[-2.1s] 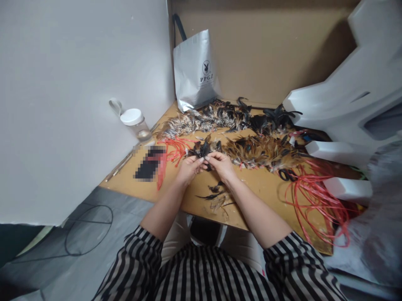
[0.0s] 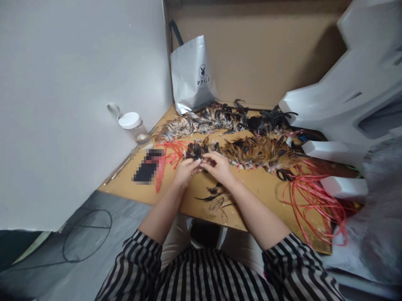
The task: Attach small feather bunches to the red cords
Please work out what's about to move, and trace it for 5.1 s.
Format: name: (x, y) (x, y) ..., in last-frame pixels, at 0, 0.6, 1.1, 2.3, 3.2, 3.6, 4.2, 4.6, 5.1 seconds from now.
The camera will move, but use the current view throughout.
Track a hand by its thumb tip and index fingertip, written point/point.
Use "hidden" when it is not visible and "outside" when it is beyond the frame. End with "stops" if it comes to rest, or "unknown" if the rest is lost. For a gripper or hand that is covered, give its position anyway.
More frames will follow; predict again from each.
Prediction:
small bunch of dark feathers: (196, 153) (188, 150) (180, 148) (201, 153) stops
left hand: (200, 161)/(202, 161) (195, 158)/(196, 157) (187, 154)/(188, 153) (201, 162)/(203, 163) (198, 160)/(200, 162) (201, 162)/(202, 163) (202, 163)/(202, 165) (203, 164)/(204, 166) (204, 165)/(205, 167)
right hand: (203, 164)/(202, 157) (212, 159)/(210, 158) (212, 171)/(212, 170) (207, 159)/(209, 161) (204, 164)/(207, 163) (204, 161)/(206, 160) (204, 161)/(208, 163) stops

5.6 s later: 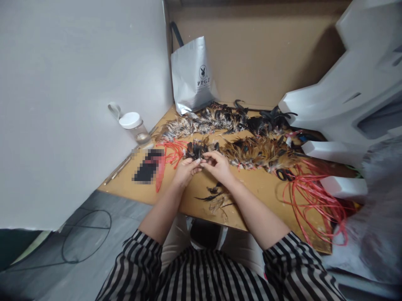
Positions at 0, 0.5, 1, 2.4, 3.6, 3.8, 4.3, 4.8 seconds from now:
small bunch of dark feathers: (196, 153) (198, 153) (168, 147) (171, 147) (193, 151) (194, 152) (194, 153) (172, 146)
left hand: (200, 161)/(202, 161) (201, 162)/(202, 161) (176, 152)/(177, 152) (177, 153)/(178, 152) (196, 160)/(197, 161) (198, 161)/(199, 163) (198, 163)/(200, 165) (181, 153)/(181, 152)
right hand: (202, 164)/(202, 157) (204, 163)/(203, 159) (202, 167)/(202, 168) (193, 145)/(196, 147) (200, 157)/(201, 158) (199, 158)/(200, 159) (198, 160)/(200, 161) (195, 168)/(193, 167)

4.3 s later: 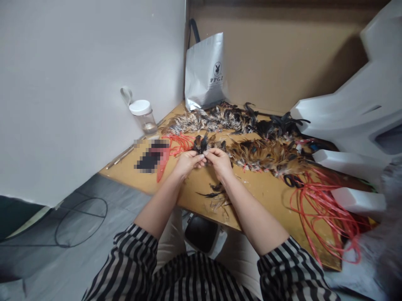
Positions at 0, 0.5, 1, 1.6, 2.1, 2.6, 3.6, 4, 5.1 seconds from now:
small bunch of dark feathers: (201, 145) (179, 136) (184, 137) (199, 146) (203, 145) stops
left hand: (204, 157)/(205, 159) (187, 144)/(188, 144) (191, 146)/(192, 145) (202, 156)/(203, 153) (205, 156)/(206, 156) (203, 156)/(205, 154) (208, 160)/(208, 162) stops
right hand: (205, 152)/(206, 154) (200, 161)/(198, 161) (207, 148)/(210, 151) (209, 148)/(209, 148) (206, 150)/(207, 156) (208, 150)/(208, 153) (204, 154)/(209, 161) (205, 154)/(208, 159) (205, 154)/(206, 158)

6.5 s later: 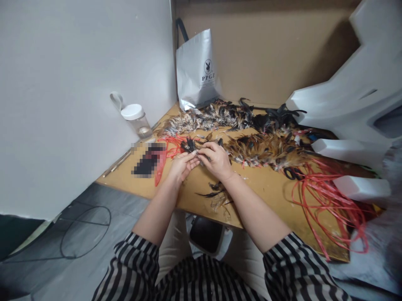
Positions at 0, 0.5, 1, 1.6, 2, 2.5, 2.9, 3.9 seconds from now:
left hand: (196, 154)/(196, 152) (197, 154)/(197, 153) (203, 157)/(203, 159) (203, 157)/(202, 160) (199, 156)/(200, 155) (197, 154)/(197, 153) (200, 153)/(200, 155) (199, 154)/(199, 156)
right hand: (201, 156)/(198, 153) (201, 156)/(197, 154) (202, 151)/(202, 152) (204, 151)/(203, 147) (206, 147)/(208, 148) (205, 147)/(206, 146) (203, 147)/(207, 154) (208, 146)/(209, 147)

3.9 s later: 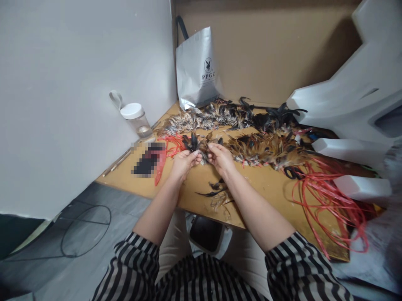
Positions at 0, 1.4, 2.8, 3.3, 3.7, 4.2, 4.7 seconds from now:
small bunch of dark feathers: (192, 144) (174, 143) (184, 147) (180, 146) (183, 146) (190, 147) (191, 148)
left hand: (199, 153)/(199, 155) (185, 149)/(186, 148) (193, 155)/(195, 154) (188, 152)/(189, 150) (192, 153)/(194, 153) (198, 156)/(198, 159) (199, 157)/(199, 160)
right hand: (208, 145)/(209, 146) (202, 162)/(202, 164) (202, 157)/(203, 158) (205, 153)/(208, 153) (202, 152)/(202, 153) (198, 156)/(201, 156) (201, 155)/(203, 156)

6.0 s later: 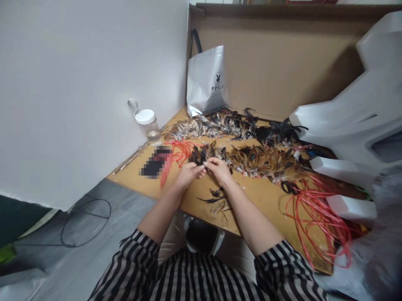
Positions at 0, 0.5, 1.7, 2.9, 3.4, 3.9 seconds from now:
small bunch of dark feathers: (200, 156) (200, 156) (180, 151) (200, 155) (187, 150) (180, 149)
left hand: (204, 168)/(204, 170) (205, 169)/(207, 172) (188, 157)/(189, 156) (202, 166)/(202, 169) (194, 160)/(195, 162) (187, 157)/(189, 157)
right hand: (204, 163)/(205, 164) (204, 163)/(205, 166) (204, 164)/(203, 166) (202, 163)/(205, 163) (204, 162)/(203, 161) (196, 174)/(200, 173)

